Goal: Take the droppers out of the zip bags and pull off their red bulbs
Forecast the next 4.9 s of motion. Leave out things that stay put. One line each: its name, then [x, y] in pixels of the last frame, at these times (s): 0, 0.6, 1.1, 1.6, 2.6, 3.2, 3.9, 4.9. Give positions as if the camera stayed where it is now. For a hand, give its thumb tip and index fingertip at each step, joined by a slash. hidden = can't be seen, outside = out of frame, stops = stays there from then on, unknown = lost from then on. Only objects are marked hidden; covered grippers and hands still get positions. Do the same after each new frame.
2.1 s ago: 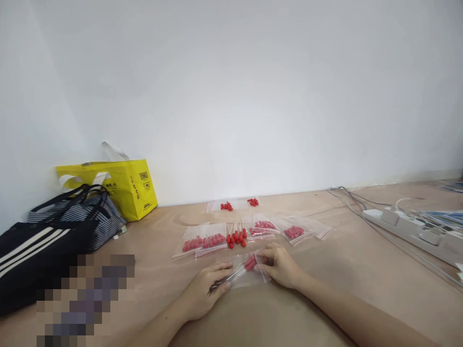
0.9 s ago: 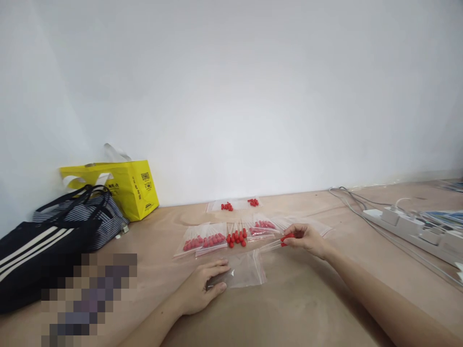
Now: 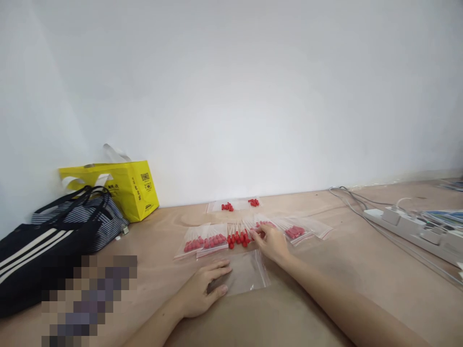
clear zip bag: [245, 274] [279, 230] [316, 226] stops
clear zip bag: [294, 230] [295, 231] [295, 231] [287, 225] [241, 284] [246, 280] [250, 282] [250, 283]
left hand: [226, 289]/[234, 270] [226, 286]/[231, 260] [227, 286]/[233, 267] [226, 287]/[232, 269] [230, 282]/[234, 263] [242, 270]/[249, 262] [255, 257]/[260, 266] [252, 258]/[257, 266]
right hand: [251, 234]/[255, 239] [291, 225]/[292, 230] [303, 227]/[307, 224] [294, 233]/[290, 235] [254, 282]/[257, 279] [260, 266]/[265, 274] [260, 266]/[268, 275] [265, 268]/[261, 271]

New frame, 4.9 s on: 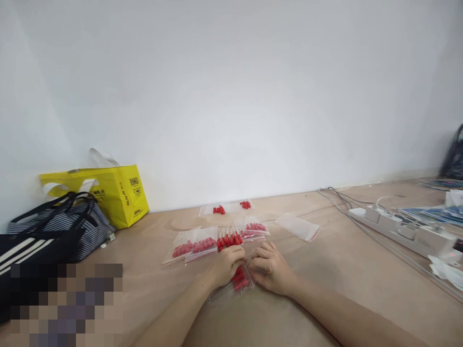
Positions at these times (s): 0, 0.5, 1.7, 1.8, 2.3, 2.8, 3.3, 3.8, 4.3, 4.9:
clear zip bag: [232, 285] [230, 285] [231, 286] [231, 286] [233, 285] [233, 275] [239, 277] [237, 275] [235, 275] [233, 279]
left hand: [241, 261]/[245, 269] [243, 260]/[251, 266] [241, 260]/[246, 271] [241, 259]/[246, 270] [244, 260]/[248, 271] [241, 253]/[246, 260] [225, 296]/[232, 268] [223, 287]/[229, 268] [223, 286]/[230, 268] [224, 286]/[233, 272]
right hand: [253, 271]/[250, 274] [252, 269]/[249, 277] [254, 270]/[253, 276] [254, 271]/[254, 276] [250, 266]/[251, 273] [258, 263]/[260, 268] [256, 263]/[248, 271] [254, 286]/[252, 274] [252, 289]/[252, 271] [256, 282]/[252, 270]

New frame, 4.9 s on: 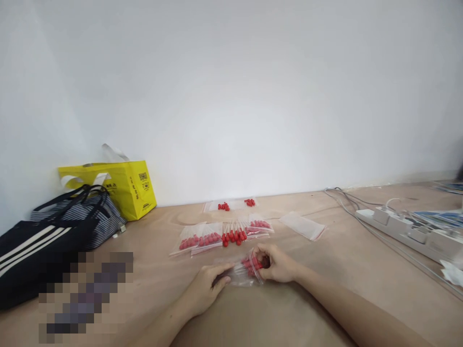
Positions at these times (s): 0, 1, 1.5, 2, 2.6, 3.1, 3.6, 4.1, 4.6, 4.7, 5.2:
clear zip bag: [237, 272] [239, 271] [238, 271] [239, 270] [240, 270] [239, 272] [242, 269] [241, 271] [241, 272] [242, 272] [276, 226]
bunch of red-bulb droppers: [247, 266] [285, 232] [251, 222] [243, 231] [243, 232] [243, 232] [243, 232] hidden hidden hidden hidden
bunch of red-bulb droppers: hidden [240, 265] [240, 265] [240, 265] [240, 265] [244, 272] [271, 243] [241, 220] [242, 233] stops
left hand: [228, 278]/[237, 266] [226, 283]/[234, 268] [226, 283]/[235, 268] [227, 284]/[236, 268] [226, 283]/[233, 266] [227, 283]/[235, 269] [227, 284]/[234, 270] [226, 287]/[234, 273] [226, 287]/[235, 274] [226, 287]/[235, 273] [224, 281]/[230, 262]
right hand: [260, 276]/[256, 264] [283, 229]/[288, 229] [250, 222]/[252, 222] [248, 227]/[247, 229] [253, 264]/[250, 264] [249, 282]/[249, 271] [274, 246]/[270, 242] [240, 220]/[238, 221] [242, 236]/[248, 237] [249, 245]/[256, 247] [289, 219]/[290, 227]

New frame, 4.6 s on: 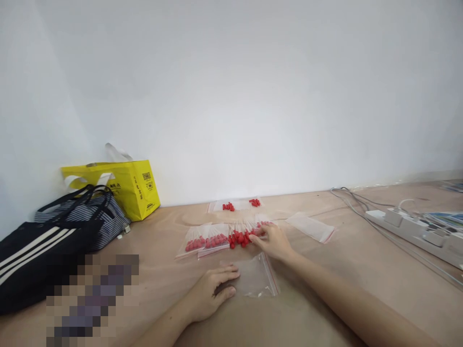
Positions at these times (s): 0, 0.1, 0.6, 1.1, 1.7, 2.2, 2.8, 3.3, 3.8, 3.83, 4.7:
clear zip bag: [254, 278] [255, 278] [287, 228] [299, 226] [300, 225] stops
clear zip bag: [265, 223] [265, 223] [265, 223] [265, 223] [265, 223] [267, 223] [290, 217] [248, 280] [240, 281] [240, 281] [242, 288]
left hand: [236, 292]/[244, 277] [236, 291]/[244, 276] [233, 285]/[238, 265] [234, 287]/[240, 274] [234, 287]/[241, 275] [234, 288]/[241, 274] [234, 287]/[240, 270] [232, 278]/[234, 254] [242, 295]/[242, 266] [243, 295]/[242, 266] [247, 263]/[256, 273]
right hand: [250, 237]/[256, 238] [257, 247]/[264, 249] [297, 220]/[298, 228] [300, 222]/[306, 215] [304, 224]/[303, 220] [268, 226]/[273, 221] [298, 211]/[295, 210] [255, 257]/[253, 252] [258, 272]/[263, 279] [256, 273]/[262, 279] [261, 273]/[257, 277]

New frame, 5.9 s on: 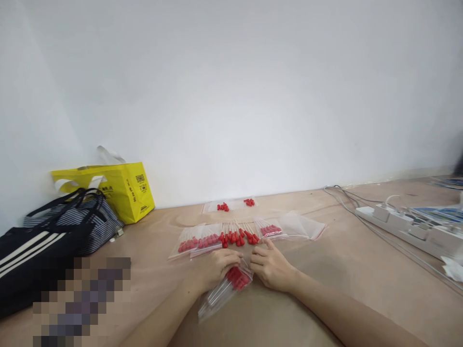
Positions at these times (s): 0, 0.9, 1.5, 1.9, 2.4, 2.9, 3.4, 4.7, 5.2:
clear zip bag: [226, 290] [232, 276] stops
bunch of red-bulb droppers: hidden hidden [239, 279] [242, 278] [277, 241] [257, 228] [254, 235] stops
bunch of red-bulb droppers: hidden hidden hidden hidden [234, 272] [234, 272] [234, 272] [237, 279] [244, 274]
left hand: [234, 263]/[244, 265] [231, 291]/[237, 259] stops
right hand: [252, 265]/[254, 273] [246, 290]/[242, 274] [247, 292]/[245, 276] [254, 290]/[254, 279] [285, 236]/[286, 233] [258, 229]/[256, 229] [256, 265]/[256, 270] [245, 296]/[244, 276] [254, 277]/[249, 279]

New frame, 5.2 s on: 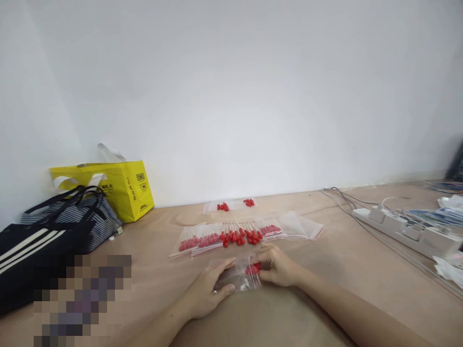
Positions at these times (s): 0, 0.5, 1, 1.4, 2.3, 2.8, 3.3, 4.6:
clear zip bag: [236, 276] [236, 275] [235, 274] [235, 274] [235, 274] [236, 271] [236, 271] [274, 222]
bunch of red-bulb droppers: [245, 272] [253, 271] [257, 259] [278, 233] [258, 232] [258, 232] hidden hidden
red-bulb dropper: hidden [254, 279] [253, 267] [255, 269] [255, 269] [271, 245] [258, 224] hidden
right hand: [255, 276]/[250, 277] [268, 292]/[254, 271] [267, 266]/[261, 258] [287, 230]/[286, 230] [260, 254]/[261, 252] [277, 244]/[278, 246] [257, 217]/[258, 222] [281, 223]/[283, 227]

